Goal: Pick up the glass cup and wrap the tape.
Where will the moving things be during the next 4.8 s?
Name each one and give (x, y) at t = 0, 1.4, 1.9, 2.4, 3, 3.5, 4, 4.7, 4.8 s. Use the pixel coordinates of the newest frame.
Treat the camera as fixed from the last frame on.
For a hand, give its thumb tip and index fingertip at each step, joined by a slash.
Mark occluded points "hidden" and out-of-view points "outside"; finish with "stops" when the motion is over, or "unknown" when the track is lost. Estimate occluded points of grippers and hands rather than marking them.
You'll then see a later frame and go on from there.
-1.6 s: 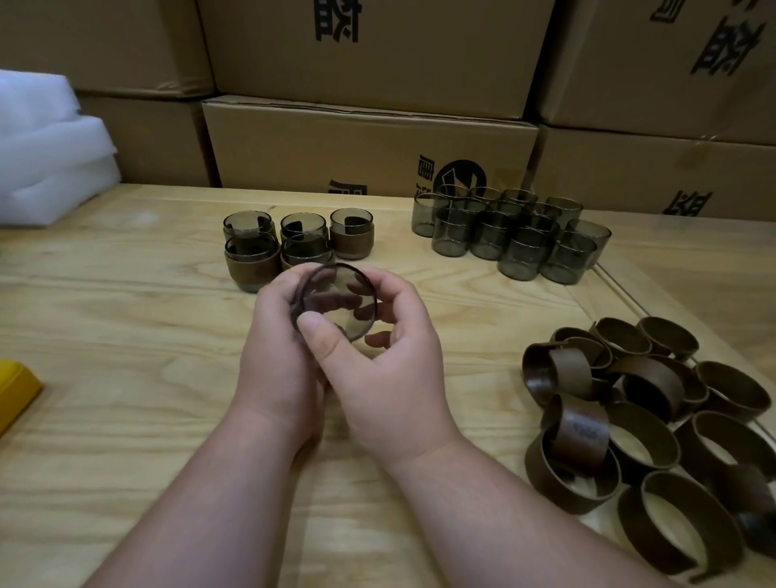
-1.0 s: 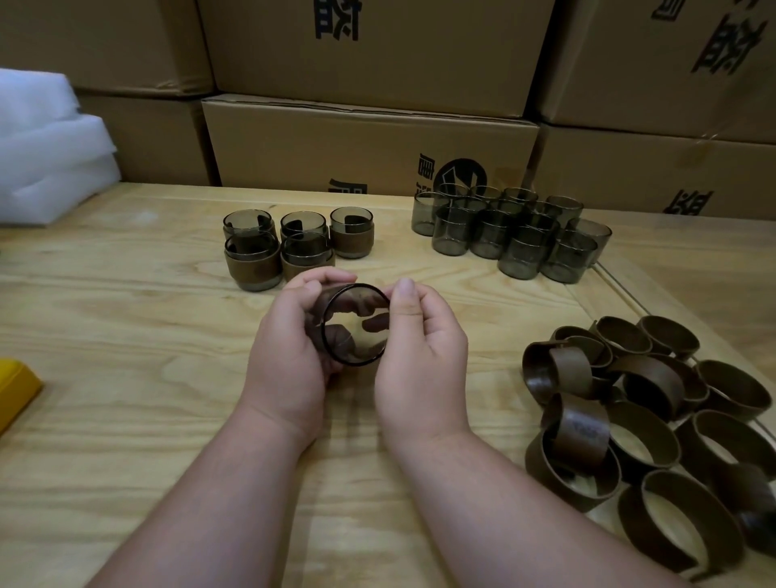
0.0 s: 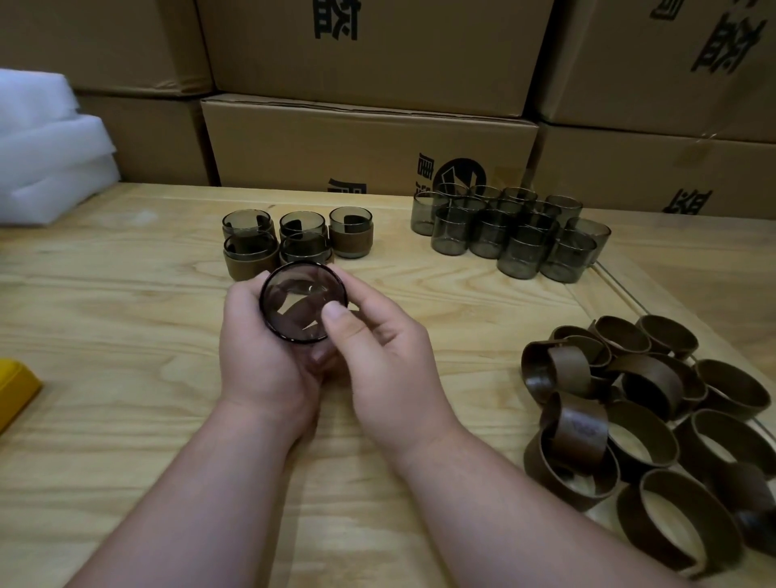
smoky glass cup: (303, 304) (343, 305) (351, 311) (376, 295) (429, 362) (416, 366) stops
brown C-shaped band: (554, 371) (554, 371) (554, 371) (554, 371) (563, 369) (533, 290) (418, 290) (390, 291) (389, 290)
right hand: (328, 312)/(320, 271) (305, 319)/(351, 266) (308, 324)/(356, 273) (378, 309)/(423, 247) (541, 341)/(564, 333) (519, 280)/(540, 255) (431, 305)/(454, 287) (398, 314)/(415, 280) (408, 310)/(420, 278)

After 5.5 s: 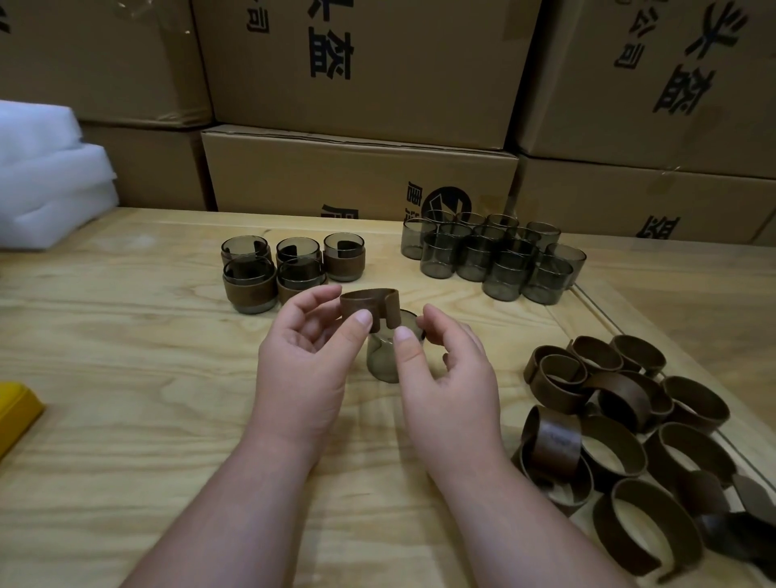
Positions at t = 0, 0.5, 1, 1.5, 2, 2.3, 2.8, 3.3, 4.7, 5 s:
smoky glass cup: (390, 348) (381, 362) (383, 363) (383, 363) (383, 363) (383, 363) (386, 360) (406, 337) (390, 310) (393, 310)
brown C-shaped band: (370, 308) (369, 309) (381, 314) (387, 328) (388, 331) (389, 331) (388, 338) (400, 319) (390, 306) (391, 308)
left hand: (365, 319)/(344, 290) (365, 322)/(344, 293) (391, 330)/(366, 296) (389, 340)/(369, 304) (371, 344)/(369, 306) (369, 344)/(369, 305) (371, 335)/(371, 306) (385, 338)/(384, 301) (374, 326)/(372, 300) (376, 329)/(370, 294)
right hand: (404, 332)/(419, 299) (401, 333)/(418, 297) (388, 338)/(406, 306) (391, 347)/(408, 315) (395, 356)/(411, 325) (397, 354)/(409, 328) (403, 348)/(408, 326) (401, 325)/(440, 299) (404, 324)/(412, 303) (409, 326)/(412, 304)

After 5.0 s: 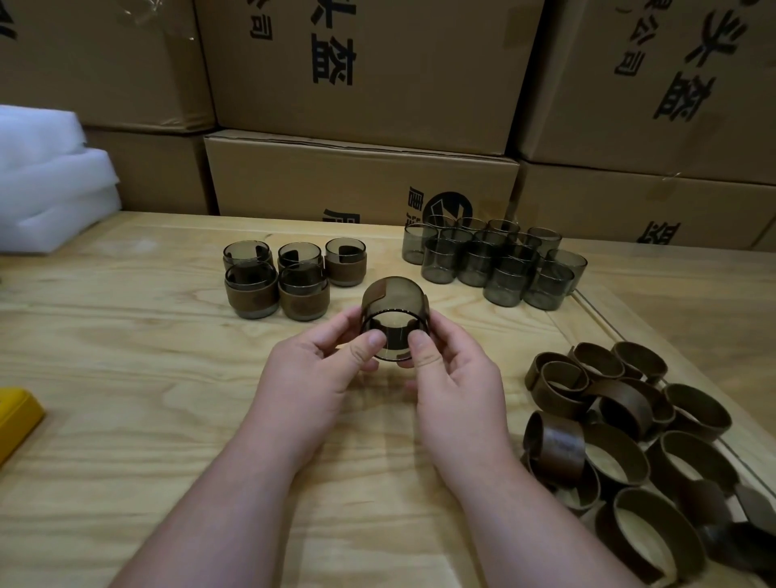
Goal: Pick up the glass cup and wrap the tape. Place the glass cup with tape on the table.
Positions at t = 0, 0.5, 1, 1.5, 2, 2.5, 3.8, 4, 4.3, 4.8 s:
smoky glass cup: (395, 318) (397, 315) (390, 316) (389, 336) (377, 324) (349, 289) stops
brown C-shaped band: (394, 316) (396, 318) (390, 335) (389, 349) (376, 335) (348, 298) (354, 294) stops
smoky glass cup: (507, 281) (507, 281) (507, 281) (507, 281) (507, 281) (507, 281) (498, 288) (478, 298) (442, 331) (374, 356)
left hand: (378, 336)/(372, 301) (382, 338)/(371, 303) (373, 310)/(364, 305) (360, 310)/(351, 356) (281, 302)/(291, 303) (283, 299)/(292, 303) (296, 303)/(302, 305) (299, 305)/(306, 304) (310, 313)/(318, 303) (346, 353)/(375, 311)
right hand: (411, 332)/(414, 311) (415, 331)/(416, 309) (415, 330)/(412, 308) (367, 361)/(390, 330) (354, 335)/(394, 321) (343, 297)/(390, 274) (457, 284)/(491, 274) (441, 301)/(474, 285) (403, 347)/(431, 316) (397, 339)/(384, 376)

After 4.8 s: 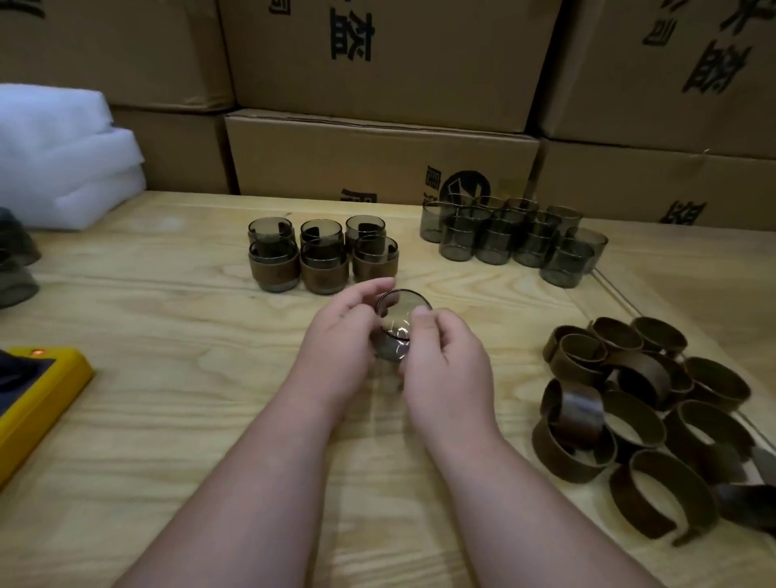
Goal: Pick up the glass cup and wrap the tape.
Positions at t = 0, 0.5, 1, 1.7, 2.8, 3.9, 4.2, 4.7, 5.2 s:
smoky glass cup: (399, 324) (399, 313) (393, 305) (417, 321) (397, 304) (424, 323) (416, 313) (400, 302) (404, 298)
left hand: (370, 322)/(398, 282) (431, 341)/(396, 277) (412, 340)/(399, 276) (424, 363)/(433, 284) (416, 330)/(401, 272) (420, 364)/(447, 286) (439, 355)/(426, 276) (427, 334)/(402, 268) (430, 336)/(382, 265)
right hand: (422, 307)/(407, 344) (470, 306)/(426, 299) (393, 321)/(398, 278) (438, 284)/(429, 302) (412, 309)/(395, 282) (437, 278)/(436, 303) (446, 292)/(424, 291) (389, 309)/(400, 273) (425, 291)/(408, 268)

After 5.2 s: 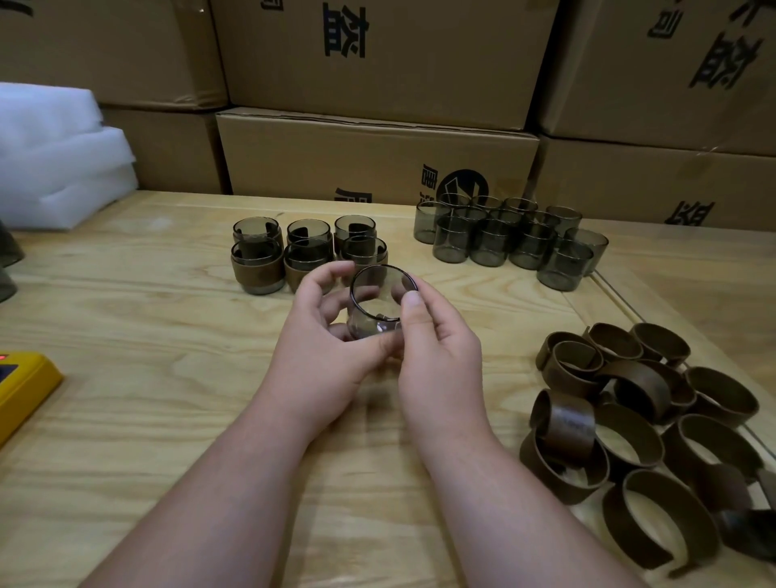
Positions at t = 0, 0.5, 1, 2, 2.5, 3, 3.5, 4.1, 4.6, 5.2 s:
smoky glass cup: (381, 302) (381, 299) (371, 297) (380, 330) (352, 319) (369, 358) (391, 452) (399, 495) (407, 515) (405, 532)
brown C-shaped band: (661, 520) (661, 520) (661, 520) (661, 520) (661, 520) (661, 520) (661, 520) (624, 513) (595, 507) (631, 445)
left hand: (411, 343)/(362, 267) (383, 312)/(372, 270) (329, 257)/(369, 269) (376, 289)/(403, 287) (337, 281)/(355, 277) (367, 335)/(372, 310) (412, 452)/(411, 383) (445, 516)/(395, 402) (433, 565)/(374, 398) (411, 547)/(373, 425)
right hand: (405, 295)/(388, 270) (425, 291)/(402, 292) (410, 290)/(389, 319) (387, 290)/(391, 281) (331, 354)/(357, 284) (334, 373)/(368, 328) (377, 483)/(389, 406) (571, 565)/(603, 469) (566, 560)/(575, 479) (628, 531)/(610, 498)

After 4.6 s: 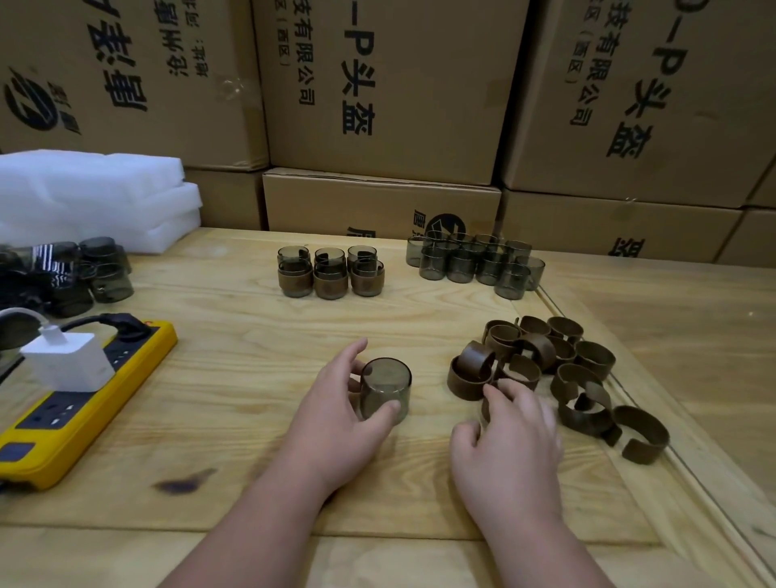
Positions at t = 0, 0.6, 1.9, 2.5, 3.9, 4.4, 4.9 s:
smoky glass cup: (386, 390) (384, 390) (388, 389) (386, 390) (368, 384) (399, 380) (388, 380)
brown C-shaped band: (500, 410) (511, 365) (386, 373) (387, 375) (369, 387) (400, 384) (389, 376)
left hand: (397, 406)/(370, 337) (385, 392)/(369, 344) (379, 397)/(392, 364) (378, 378)/(394, 362) (354, 373)/(350, 372) (397, 414)/(372, 352) (372, 403)/(373, 362)
right hand: (472, 422)/(485, 390) (496, 395)/(492, 385) (390, 396)/(400, 364) (386, 401)/(398, 357) (402, 392)/(387, 385) (424, 363)/(418, 357) (400, 403)/(412, 364)

